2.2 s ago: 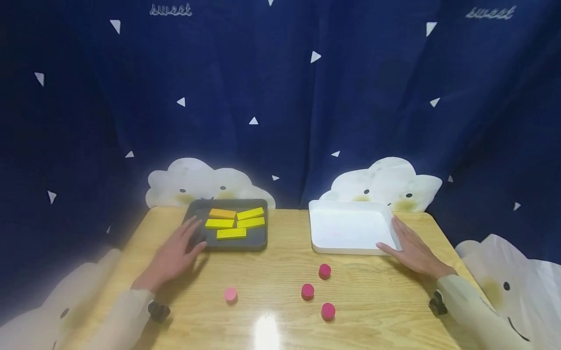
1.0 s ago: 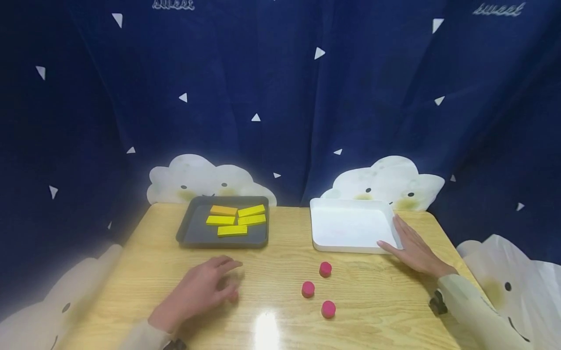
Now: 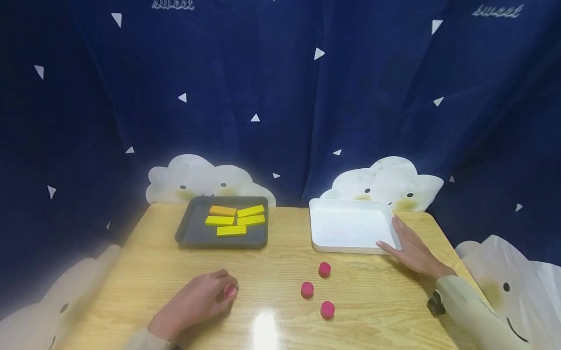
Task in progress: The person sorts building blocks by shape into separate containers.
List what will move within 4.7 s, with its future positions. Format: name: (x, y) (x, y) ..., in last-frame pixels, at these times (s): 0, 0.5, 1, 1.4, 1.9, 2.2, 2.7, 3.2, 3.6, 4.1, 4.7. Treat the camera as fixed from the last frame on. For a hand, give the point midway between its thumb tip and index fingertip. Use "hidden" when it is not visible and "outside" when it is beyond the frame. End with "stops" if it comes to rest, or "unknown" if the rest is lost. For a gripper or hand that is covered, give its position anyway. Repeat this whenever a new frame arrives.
light pink cylinder block: (231, 291) (234, 289) (239, 283) (248, 269) (274, 240) (288, 231) (313, 220) (325, 217) (326, 217) (326, 221) (326, 222)
left hand: (237, 295) (238, 294) (242, 286) (252, 270) (275, 242) (292, 231) (316, 220) (330, 218) stops

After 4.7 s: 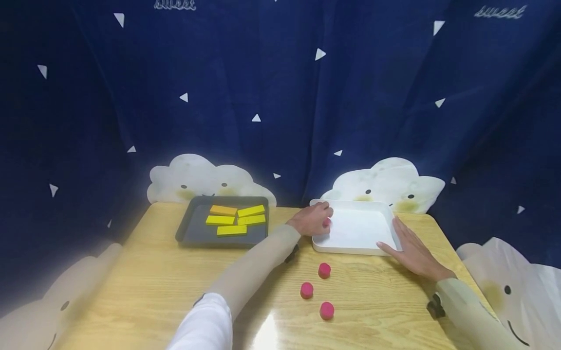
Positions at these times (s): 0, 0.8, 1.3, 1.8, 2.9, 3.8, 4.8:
left hand: (329, 222) (339, 223) (333, 233) (325, 246) (308, 283) (309, 291) (312, 291)

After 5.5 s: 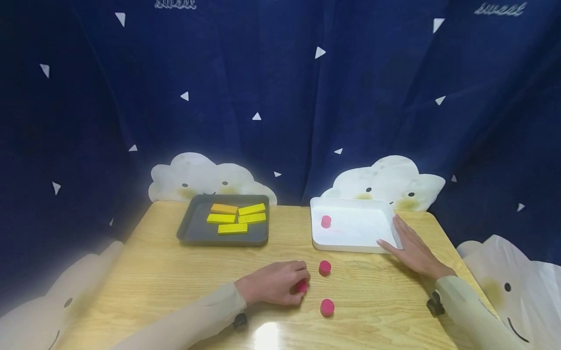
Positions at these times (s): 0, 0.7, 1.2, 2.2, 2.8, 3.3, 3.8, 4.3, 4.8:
red cylinder block: (302, 286) (295, 282) (303, 261) (338, 222) (343, 216) (343, 219) stops
left hand: (305, 289) (300, 284) (310, 263) (341, 224) (346, 218) (345, 221) stops

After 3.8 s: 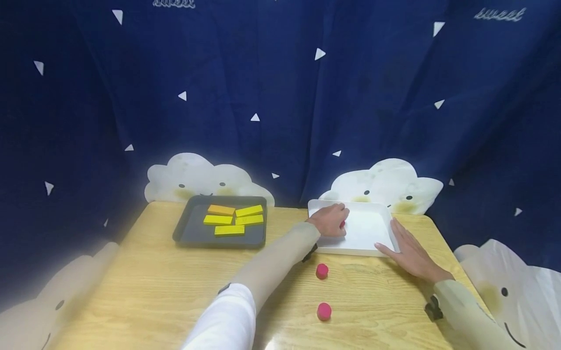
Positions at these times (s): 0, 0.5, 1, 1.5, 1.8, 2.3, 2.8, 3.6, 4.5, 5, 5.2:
left hand: (344, 225) (346, 223) (344, 226) (343, 224) (343, 233) (342, 250) (342, 275) (334, 305) (334, 312) (331, 315) (330, 316)

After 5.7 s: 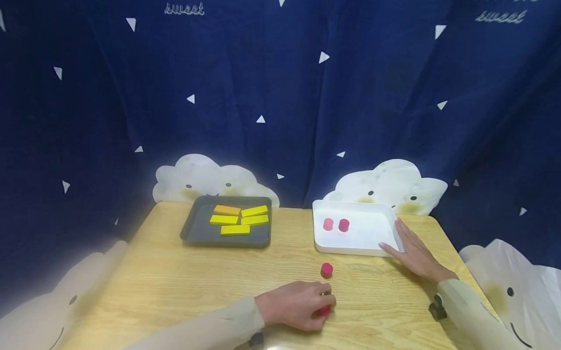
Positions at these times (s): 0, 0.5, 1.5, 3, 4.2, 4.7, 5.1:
red cylinder block: (324, 310) (316, 303) (324, 250) (364, 222) (363, 227) stops
left hand: (329, 313) (321, 306) (327, 253) (366, 223) stops

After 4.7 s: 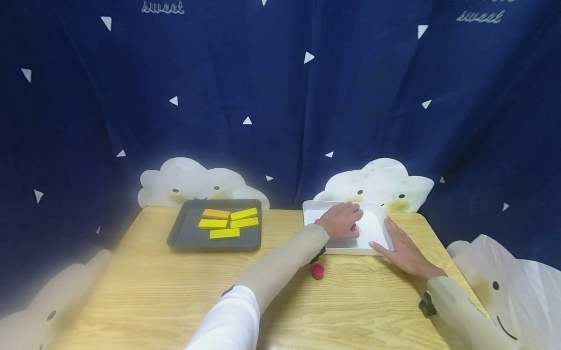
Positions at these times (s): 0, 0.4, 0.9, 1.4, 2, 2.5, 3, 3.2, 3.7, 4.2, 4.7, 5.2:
red cylinder block: (317, 271) (317, 271) (317, 271) (317, 271) (317, 271) (317, 271) (317, 271) (318, 271) (318, 273) (310, 274) (313, 260) (326, 236)
left hand: (356, 224) (352, 224) (343, 235) (334, 249) (325, 265) (322, 268) (321, 271) (321, 273) (320, 274) (312, 276) (317, 262) (333, 237)

